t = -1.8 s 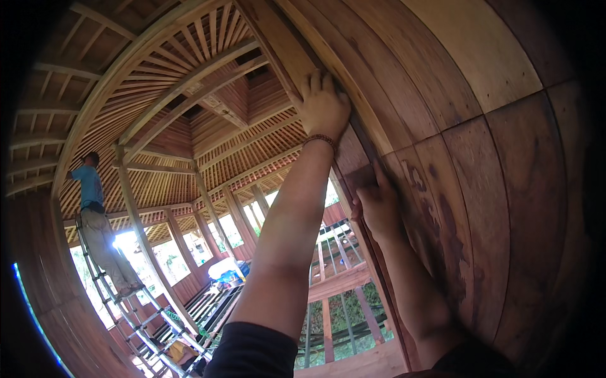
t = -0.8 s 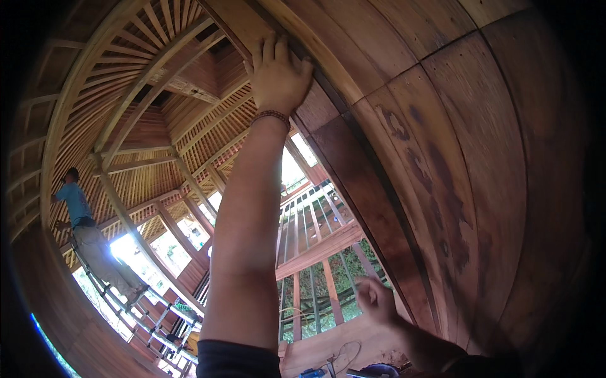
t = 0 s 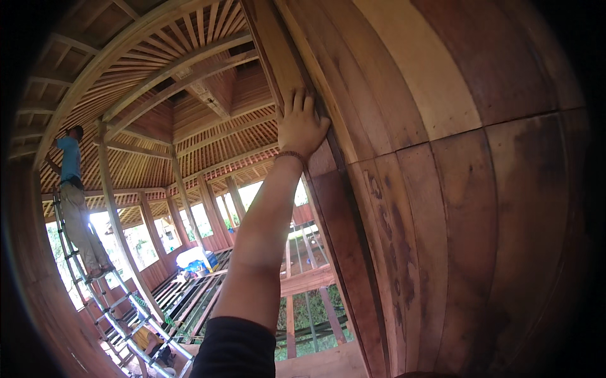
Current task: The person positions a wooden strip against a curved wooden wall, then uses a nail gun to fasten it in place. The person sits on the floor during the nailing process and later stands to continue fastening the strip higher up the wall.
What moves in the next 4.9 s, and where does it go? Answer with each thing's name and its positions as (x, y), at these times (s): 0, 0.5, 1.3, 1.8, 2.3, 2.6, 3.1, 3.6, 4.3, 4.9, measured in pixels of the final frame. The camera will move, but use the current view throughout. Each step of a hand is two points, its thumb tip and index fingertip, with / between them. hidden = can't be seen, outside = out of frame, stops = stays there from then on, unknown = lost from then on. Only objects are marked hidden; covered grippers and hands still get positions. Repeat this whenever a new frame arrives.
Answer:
left hand: (323, 116)/(309, 92) (321, 117)/(313, 92) (318, 112)/(305, 91) (311, 110)/(311, 99) (321, 110)/(306, 87) (322, 113)/(308, 90) (323, 113)/(311, 92) (322, 113)/(315, 95) (318, 110)/(314, 94) (317, 113)/(312, 95)

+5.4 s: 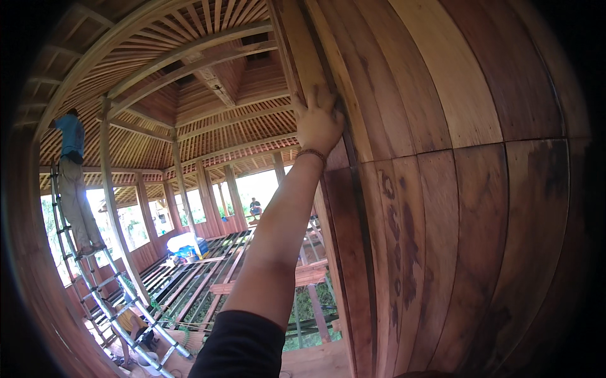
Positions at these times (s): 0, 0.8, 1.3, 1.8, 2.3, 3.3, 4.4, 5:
long thin dark wooden strip: (355, 168) (359, 167) (371, 164) (383, 161) (386, 159) (387, 159) (390, 154) (376, 169)
left hand: (336, 113)/(335, 94) (339, 110)/(340, 94) (350, 109)/(349, 99) (361, 110)/(363, 106) (365, 126)/(366, 119) (356, 177)/(327, 149) (359, 181)/(332, 151) (356, 183)/(331, 155)
right hand: outside outside outside/(396, 375) (429, 352)/(433, 343) (415, 194)/(414, 164) (373, 119)/(368, 89) (381, 125)/(372, 93) (364, 130)/(361, 99)

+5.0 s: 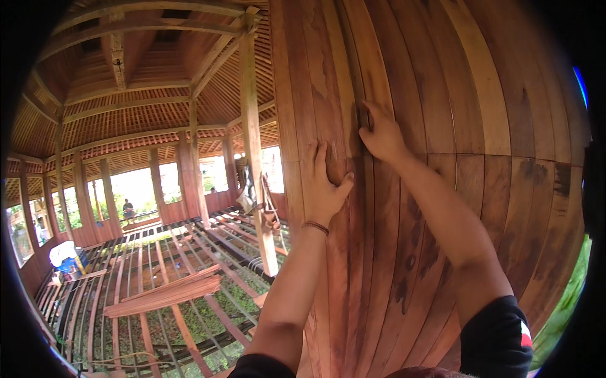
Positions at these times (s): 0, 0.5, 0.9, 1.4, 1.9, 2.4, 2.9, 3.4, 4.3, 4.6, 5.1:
right hand: (364, 126)/(367, 98) (363, 122)/(367, 100) (353, 128)/(355, 105) (357, 123)/(363, 101) (355, 126)/(360, 105) (353, 128)/(358, 110) (362, 141)/(358, 124) (358, 132)/(358, 115) (368, 116)/(358, 107) stops

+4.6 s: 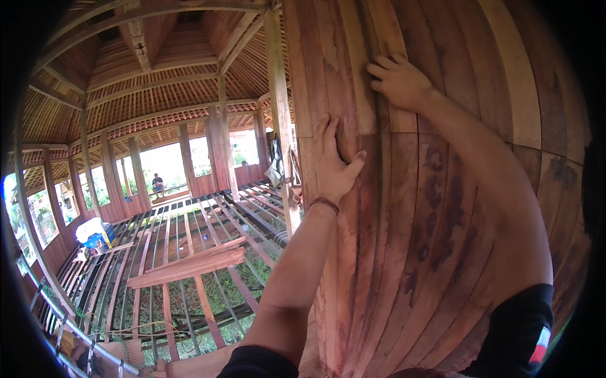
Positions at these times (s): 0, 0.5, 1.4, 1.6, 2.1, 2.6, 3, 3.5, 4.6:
long thin dark wooden strip: (383, 135) (384, 134) (385, 134) (386, 133) (387, 131) (379, 140) (276, 291) (252, 370) hidden
right hand: (387, 91)/(378, 84) (386, 89)/(379, 85) (380, 67)/(373, 54) (377, 63)/(373, 49) (378, 52)/(382, 31) (388, 239)/(390, 225) outside outside outside

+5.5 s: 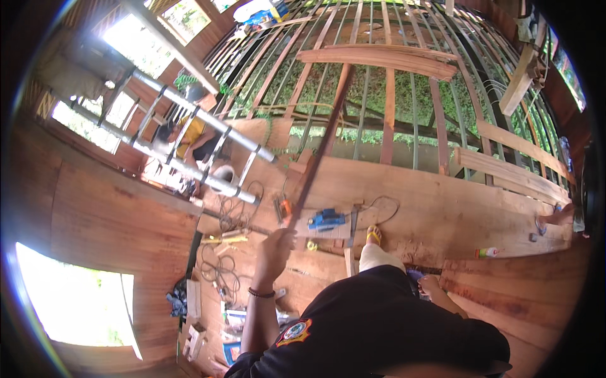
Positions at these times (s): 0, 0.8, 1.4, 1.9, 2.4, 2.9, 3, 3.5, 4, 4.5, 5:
long thin dark wooden strip: (293, 223) (401, 120) (427, 115) (416, 124) (434, 128) (398, 150) (390, 154) (359, 173) (353, 185) (347, 183) (347, 183)
blue electric planer: (326, 221) (326, 221) (326, 221) (326, 221) (326, 221) (326, 221) (326, 221) (326, 221) (326, 221) (326, 221) (337, 209)
left hand: (287, 238)/(293, 235) (384, 150)/(389, 161) (415, 145)/(413, 153) (426, 153)/(418, 155) (449, 150)/(441, 150) (424, 213)/(419, 216) (424, 225)/(419, 228) (400, 222)/(399, 225) (376, 211)/(372, 213) (379, 226)/(376, 229) (378, 235)/(376, 238)
right hand: (418, 281)/(417, 284) (439, 268)/(440, 271) (461, 237)/(459, 240) (469, 139)/(470, 134) (473, 159)/(473, 160) (441, 157)/(443, 154) (432, 160)/(434, 157) (402, 173)/(404, 171) (400, 185)/(399, 182) (338, 216)/(329, 210) (334, 203)/(328, 200)

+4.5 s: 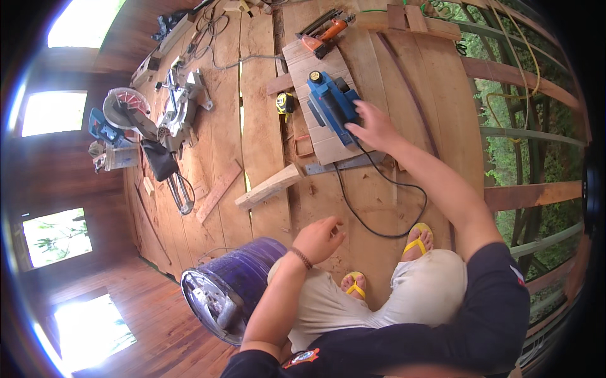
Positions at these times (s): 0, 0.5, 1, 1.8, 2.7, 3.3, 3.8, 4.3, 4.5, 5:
long thin dark wooden strip: (421, 118) (421, 118) (421, 118) (457, 202) (459, 206) hidden hidden (465, 199) stops
blue electric planer: (333, 107) (360, 122) (532, 259) (449, 325) (447, 309) (447, 306) (448, 300) (451, 289) (451, 286) (451, 277)
left hand: (345, 234)/(341, 224) (332, 230)/(328, 225) (415, 266)/(423, 265) (436, 150)/(436, 126) (444, 150)/(448, 127) unknown
right hand: (352, 128)/(360, 105) (368, 108)/(371, 92) (542, 272)/(561, 250) (447, 338)/(459, 330) (442, 334)/(451, 320) (443, 332)/(452, 317) (446, 325)/(454, 311) (449, 314)/(457, 299) (448, 311)/(457, 295) (447, 304)/(456, 288)

